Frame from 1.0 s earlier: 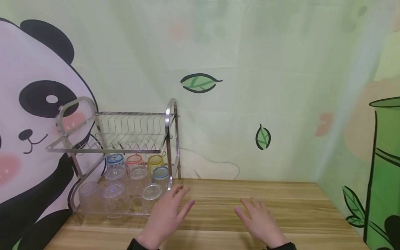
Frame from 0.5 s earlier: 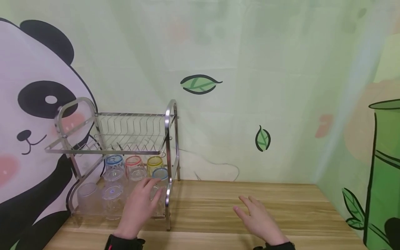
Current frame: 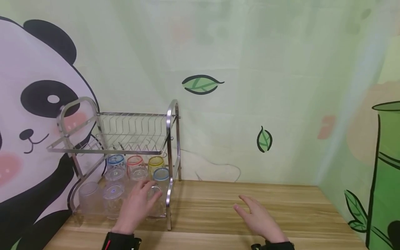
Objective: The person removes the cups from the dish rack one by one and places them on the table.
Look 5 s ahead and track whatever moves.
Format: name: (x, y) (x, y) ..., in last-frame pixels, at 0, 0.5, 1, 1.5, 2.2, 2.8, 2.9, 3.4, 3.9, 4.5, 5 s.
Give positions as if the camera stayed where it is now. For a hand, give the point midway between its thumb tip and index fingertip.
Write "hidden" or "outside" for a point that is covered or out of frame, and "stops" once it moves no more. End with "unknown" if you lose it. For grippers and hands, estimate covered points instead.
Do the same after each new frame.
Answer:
small smooth clear glass: (154, 202) (156, 202) (156, 201) (153, 199) (151, 193) (178, 198) (183, 202) (205, 210) (211, 212) (215, 215) (220, 215)
left hand: (161, 182) (164, 185) (164, 187) (162, 189) (158, 184) (181, 188) (185, 190) (204, 201) (208, 208) (212, 212) (214, 214)
right hand: (231, 194) (227, 197) (229, 198) (228, 198) (227, 196) (214, 198) (213, 198) (208, 194) (214, 189) (215, 190) (217, 190)

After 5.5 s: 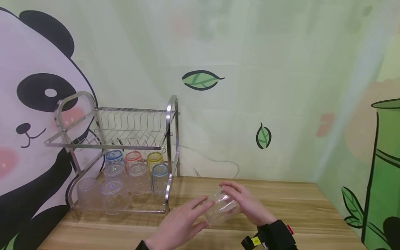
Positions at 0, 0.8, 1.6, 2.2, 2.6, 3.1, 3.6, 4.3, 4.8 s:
small smooth clear glass: (222, 207) (222, 192) (226, 185) (215, 185) (212, 182) stops
faceted clear glass: (115, 197) (115, 197) (115, 197) (115, 197) (116, 193) (118, 193) (118, 193) (123, 193) (133, 191)
left hand: (209, 206) (182, 198) (153, 189) (128, 181) (127, 184) (128, 183) (127, 185) (132, 184) (141, 181)
right hand: (217, 181) (212, 175) (213, 172) (204, 173) (200, 171) (200, 169) (194, 168) (194, 160) (192, 169)

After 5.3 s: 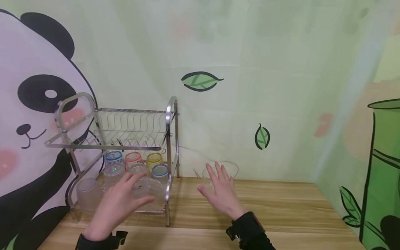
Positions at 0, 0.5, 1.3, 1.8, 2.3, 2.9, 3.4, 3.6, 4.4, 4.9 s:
faceted clear glass: (146, 189) (164, 188) (191, 189) (203, 195) (206, 198) (207, 201) (212, 203) (215, 204) (239, 201) (241, 190)
left hand: (153, 180) (166, 178) (191, 181) (200, 189) (201, 193) (199, 194) (189, 192) (182, 191) (146, 188) (122, 184)
right hand: (200, 170) (210, 169) (205, 174) (211, 176) (211, 177) (211, 178) (213, 179) (212, 182) (223, 184) (226, 178)

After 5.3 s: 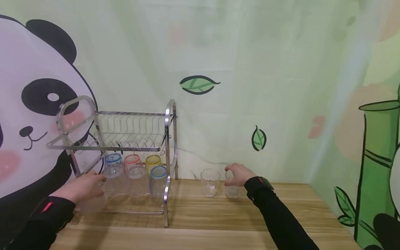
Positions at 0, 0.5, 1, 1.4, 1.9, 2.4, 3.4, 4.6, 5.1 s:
frosted cup: (91, 200) (94, 196) (95, 197) (94, 197) (97, 196) (111, 190) (160, 188) (191, 197) (194, 201)
left hand: (111, 183) (106, 185) (109, 188) (109, 188) (109, 186) (122, 178) (159, 174) (189, 186) (192, 194)
right hand: (220, 174) (216, 175) (216, 175) (215, 174) (215, 169) (217, 156) (211, 167) (197, 179) (198, 182)

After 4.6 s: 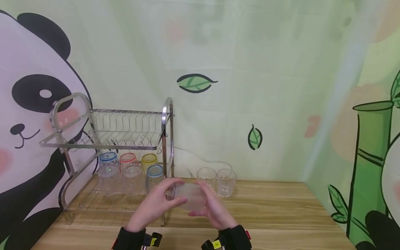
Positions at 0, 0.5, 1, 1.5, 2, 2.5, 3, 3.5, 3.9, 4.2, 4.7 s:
frosted cup: (188, 197) (191, 201) (203, 202) (231, 206) (249, 200) (253, 193) (253, 188) (245, 186) stops
left hand: (186, 185) (189, 193) (186, 195) (174, 189) (162, 190) (154, 183) (155, 171) (163, 172) stops
right hand: (194, 178) (195, 181) (207, 180) (228, 179) (234, 178) (237, 175) (238, 172) (231, 170) stops

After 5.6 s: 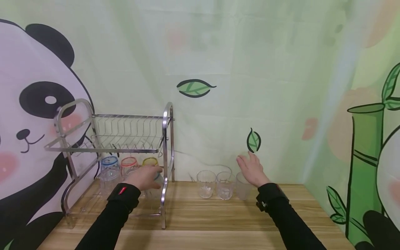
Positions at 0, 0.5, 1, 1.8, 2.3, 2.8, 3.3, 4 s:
blue-tinted cup with blue base: (154, 185) (153, 184) (152, 183) (190, 188) (206, 190) (217, 194) (219, 196) (224, 199)
left hand: (163, 175) (159, 173) (159, 172) (184, 175) (199, 177) (214, 187) (215, 191) (215, 196)
right hand: (233, 155) (238, 160) (229, 164) (214, 171) (210, 171) (217, 171) (216, 174) (219, 175)

